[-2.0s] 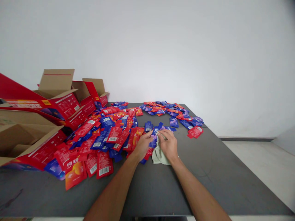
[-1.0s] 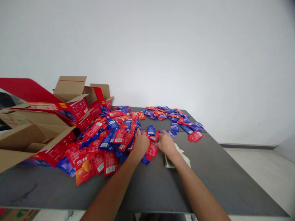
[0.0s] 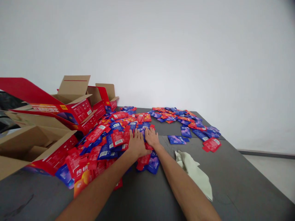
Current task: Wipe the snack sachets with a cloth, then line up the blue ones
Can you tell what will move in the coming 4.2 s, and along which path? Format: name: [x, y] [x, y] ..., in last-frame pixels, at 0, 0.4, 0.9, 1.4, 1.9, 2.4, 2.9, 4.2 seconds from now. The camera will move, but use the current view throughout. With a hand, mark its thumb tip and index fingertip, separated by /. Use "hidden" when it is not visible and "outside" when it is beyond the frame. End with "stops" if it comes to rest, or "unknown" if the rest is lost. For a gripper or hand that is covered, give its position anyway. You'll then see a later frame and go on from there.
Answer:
pale green cloth: [195, 174] [195, 174] [195, 174] [195, 174] [191, 182] [175, 164] [174, 173] [166, 169]
blue snack sachet: [177, 140] [177, 140] [177, 140] [177, 140] [177, 142] [164, 141] [163, 145] [164, 142]
left hand: [152, 150]/[143, 133] [145, 139]/[138, 127] [147, 140]/[140, 128] [167, 145]/[168, 137] [176, 148]/[175, 145] [167, 151]/[166, 145] [164, 158]/[166, 139] [165, 147]/[166, 142]
right hand: [146, 130]/[146, 128] [142, 123]/[140, 123] [149, 124]/[145, 126] [170, 138]/[167, 139] [178, 165]/[182, 157] [172, 146]/[169, 139] [170, 151]/[165, 144] [167, 155]/[163, 146]

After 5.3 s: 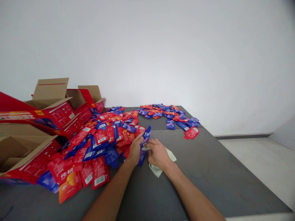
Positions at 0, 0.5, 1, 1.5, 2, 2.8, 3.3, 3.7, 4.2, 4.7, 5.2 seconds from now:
pale green cloth: [158, 168] [177, 158] [177, 157] [168, 159] stops
blue snack sachet: [145, 139] [133, 133] hidden hidden hidden hidden hidden hidden hidden hidden hidden
heap of red and blue sachets: [168, 114] [168, 114] [168, 114] [168, 114] [168, 114] [168, 114] [163, 112] [164, 115] [165, 119] [166, 123] [167, 129]
left hand: [145, 138]/[146, 132] [140, 141]/[140, 135] [147, 147]/[146, 143] [149, 143]/[151, 138] [152, 133]/[152, 124] [154, 110]/[153, 106] [152, 103]/[149, 101] [153, 102]/[148, 102] [158, 104]/[153, 104] [160, 108]/[154, 106] [161, 111]/[155, 109]
right hand: [151, 151]/[144, 147] [154, 147]/[152, 142] [152, 148]/[150, 145] [154, 144]/[149, 139] [158, 131]/[154, 124] [161, 108]/[158, 105] [158, 102]/[158, 100] [164, 100]/[167, 99] [165, 105]/[168, 105] [165, 107]/[168, 107] [172, 107]/[174, 107]

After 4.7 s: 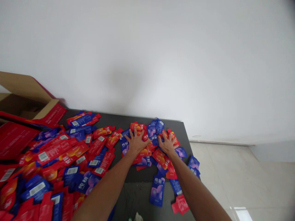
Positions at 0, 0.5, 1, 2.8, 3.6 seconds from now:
heap of red and blue sachets: [156, 147] [155, 160] [156, 166] [157, 197] [159, 182]
left hand: [150, 141]/[143, 131] [149, 152]/[142, 139] [151, 161]/[144, 147] [156, 179]/[149, 166] [163, 156]/[160, 139]
right hand: [159, 137]/[164, 133] [168, 148]/[172, 142] [180, 174]/[185, 168] unknown

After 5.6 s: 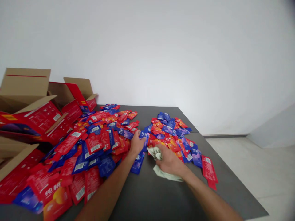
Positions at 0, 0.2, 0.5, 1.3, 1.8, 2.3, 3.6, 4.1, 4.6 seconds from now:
pale green cloth: [162, 169] [155, 158] [145, 151] [155, 154] [151, 165] [150, 167] [157, 162] [157, 161] [155, 164]
blue snack sachet: hidden [143, 147] [141, 153] [148, 157] [143, 148] hidden hidden hidden hidden
red snack sachet: hidden hidden hidden hidden hidden hidden [147, 141] [146, 140] [150, 155]
right hand: [160, 160]/[155, 153] [151, 150]/[150, 142] [143, 153]/[143, 143] [154, 152]/[149, 146] [152, 161]/[146, 157] [151, 160]/[147, 154] [159, 151]/[155, 146] [159, 151]/[155, 146] [155, 154]/[151, 148]

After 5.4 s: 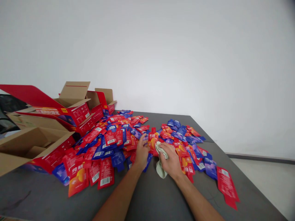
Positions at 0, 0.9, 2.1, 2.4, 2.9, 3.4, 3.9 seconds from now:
red snack sachet: [153, 141] [154, 139] [155, 145] [159, 145] [156, 141] [155, 149] [155, 144]
left hand: [152, 148]/[148, 135] [152, 141]/[153, 136] [155, 149]/[156, 142] [160, 153]/[162, 142] [156, 149]/[155, 136] [155, 144]/[158, 143] [155, 144]/[158, 142]

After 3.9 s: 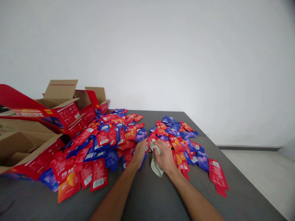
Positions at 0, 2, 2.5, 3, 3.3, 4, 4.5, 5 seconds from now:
pale green cloth: [156, 161] [155, 165] [154, 167] [160, 159] [161, 159] [155, 163] [157, 159] [155, 160]
blue snack sachet: hidden [152, 139] [151, 142] [139, 134] [141, 132] stops
red snack sachet: hidden hidden hidden [154, 142] [156, 142] [151, 139] [151, 150] [146, 141]
left hand: [149, 141]/[152, 139] [146, 147]/[150, 139] [144, 146]/[148, 139] [140, 140]/[141, 134] [154, 148]/[160, 139] [151, 149]/[152, 136] [148, 154]/[155, 140] [146, 147]/[143, 133]
right hand: [156, 149]/[153, 143] [154, 152]/[149, 146] [152, 154]/[147, 150] [163, 145]/[160, 140] [163, 145]/[160, 141] [155, 153]/[149, 147] [159, 147]/[155, 140] [156, 149]/[153, 143]

